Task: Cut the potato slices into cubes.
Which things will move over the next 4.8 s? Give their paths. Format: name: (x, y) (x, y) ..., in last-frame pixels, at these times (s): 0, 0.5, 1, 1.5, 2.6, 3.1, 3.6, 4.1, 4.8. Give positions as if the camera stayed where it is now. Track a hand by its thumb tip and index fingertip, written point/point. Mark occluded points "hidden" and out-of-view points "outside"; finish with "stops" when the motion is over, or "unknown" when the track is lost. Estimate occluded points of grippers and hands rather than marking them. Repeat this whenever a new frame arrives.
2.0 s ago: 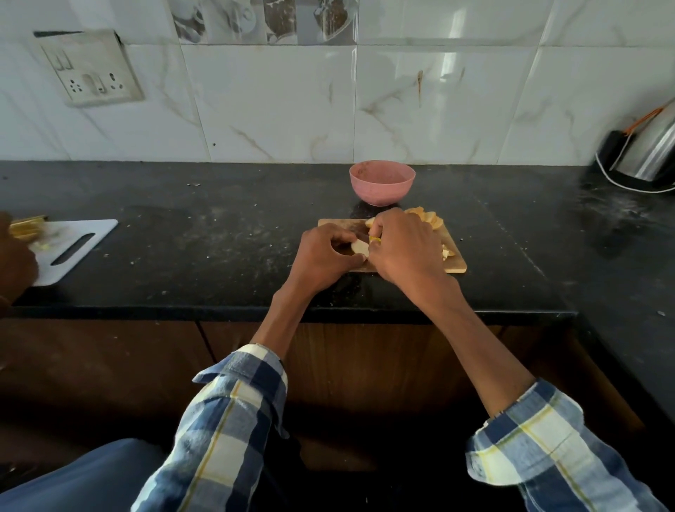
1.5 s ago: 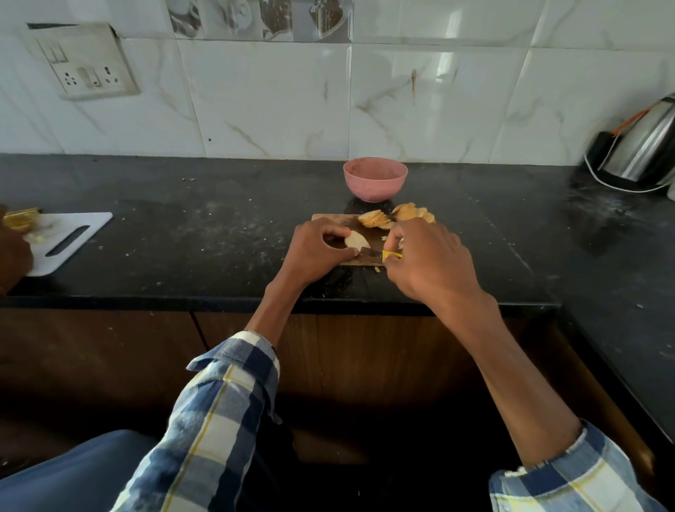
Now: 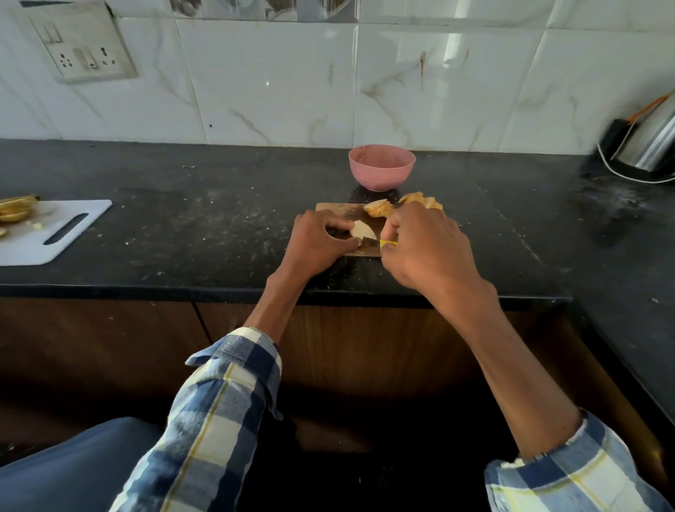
yellow-handled knife: (383, 242) (374, 225) (368, 233) (397, 243) (404, 234) (389, 252) stops
left hand: (357, 240)/(352, 223) (352, 238)/(352, 227) (352, 240)/(353, 231) (352, 237)/(355, 222) (366, 238)/(364, 224) stops
right hand: (382, 247)/(386, 230) (371, 227)/(377, 214) (365, 238)/(371, 223) (400, 243)/(398, 233) (403, 237)/(407, 226) (385, 259)/(388, 243) (387, 262)/(390, 247) stops

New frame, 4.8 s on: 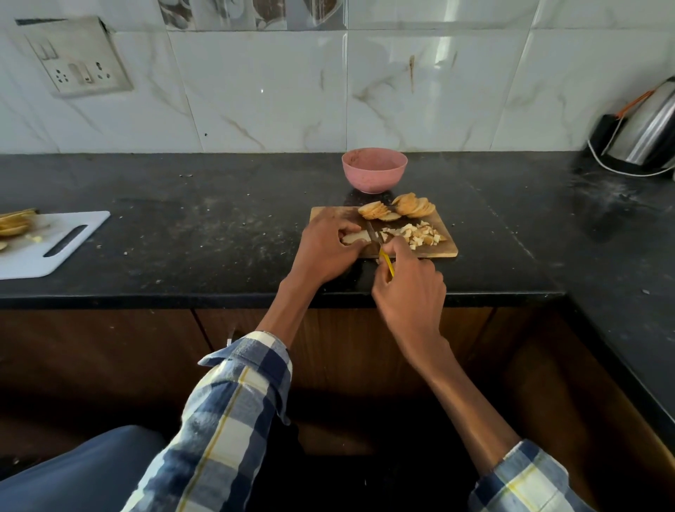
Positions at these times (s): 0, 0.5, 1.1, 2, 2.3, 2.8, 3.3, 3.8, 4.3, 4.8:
yellow-handled knife: (385, 257) (373, 248) (380, 256) (378, 252) (378, 254) (375, 249) (377, 257) (383, 254) (374, 254) (375, 259)
right hand: (381, 262)/(385, 251) (369, 259)/(373, 242) (375, 261)/(380, 252) (375, 257)/(378, 246) (376, 258)/(382, 251) (369, 254)/(373, 243) (373, 262)/(375, 249) (379, 261)/(384, 248) (368, 260)/(370, 248) (371, 268)/(373, 251)

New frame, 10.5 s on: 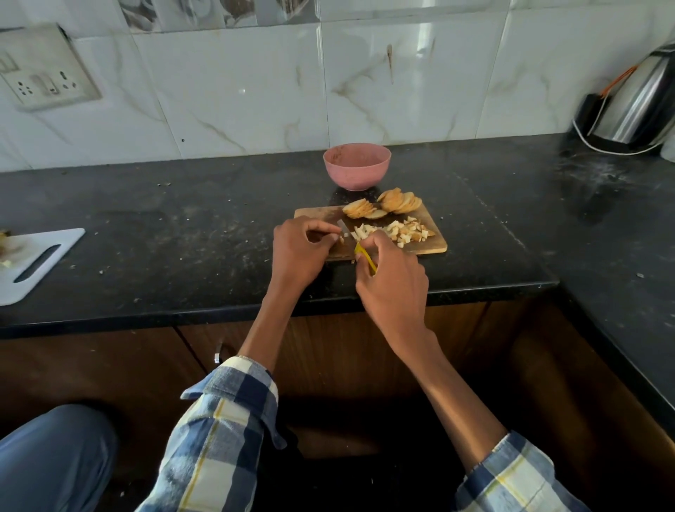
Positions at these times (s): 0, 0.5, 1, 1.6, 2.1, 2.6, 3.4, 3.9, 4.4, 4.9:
yellow-handled knife: (360, 248) (358, 249) (366, 258) (399, 249) (392, 257) (384, 232) (386, 238) (397, 230) (401, 226) (401, 178)
left hand: (335, 233)/(338, 227) (331, 227)/(331, 222) (326, 233)/(341, 224) (351, 232)/(366, 220) (358, 236)/(367, 224) (360, 249)/(360, 243) (362, 252)/(369, 246) (379, 221)/(378, 208) (368, 229)/(370, 214) (366, 214)/(374, 202)
right hand: (357, 255)/(363, 248) (356, 256)/(363, 247) (367, 266)/(372, 256) (407, 251)/(408, 244) (395, 258)/(405, 255) (386, 238)/(394, 234) (389, 245)/(399, 239) (396, 236)/(408, 234) (401, 232)/(412, 229) (400, 189)/(405, 198)

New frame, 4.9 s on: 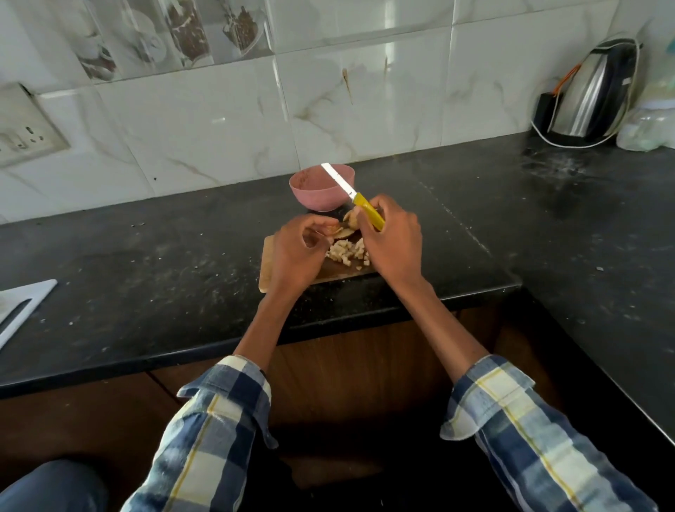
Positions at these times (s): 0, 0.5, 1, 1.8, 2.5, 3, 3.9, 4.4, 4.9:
yellow-handled knife: (358, 198) (361, 202) (361, 203) (355, 205) (334, 238) (321, 258) (322, 270) (327, 270) (320, 267)
potato slice: hidden (326, 229) (324, 225) (285, 222) (301, 264) stops
left hand: (329, 236)/(335, 224) (329, 217)/(325, 219) (329, 216)/(326, 216) (276, 222)/(267, 210) (300, 261)/(302, 250) (306, 269)/(296, 251) stops
right hand: (358, 209)/(364, 217) (362, 210)/(368, 219) (362, 210)/(368, 219) (355, 212)/(362, 217) (338, 244)/(337, 228) (318, 259)/(320, 247) (320, 269)/(320, 257) (326, 270)/(327, 257) (320, 270)/(322, 256)

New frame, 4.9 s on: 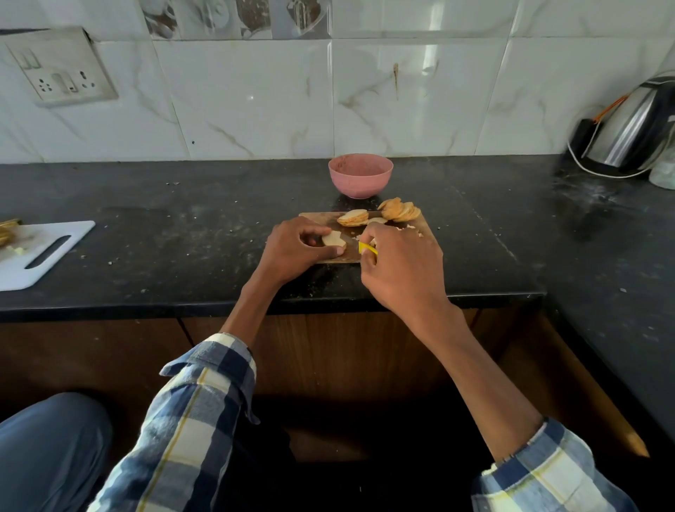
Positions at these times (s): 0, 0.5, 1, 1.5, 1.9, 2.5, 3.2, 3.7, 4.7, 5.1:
yellow-handled knife: (361, 245) (359, 237) (360, 250) (359, 239) (347, 238) (371, 251) (344, 236) (359, 253) (350, 254) (356, 257)
right hand: (361, 248)/(364, 235) (356, 241)/(361, 228) (357, 252)/(359, 241) (357, 240)/(358, 229) (342, 242)/(345, 230) (375, 250)/(371, 238) (339, 241)/(345, 227) (362, 254)/(362, 250) (346, 258)/(353, 240) (359, 259)/(359, 253)

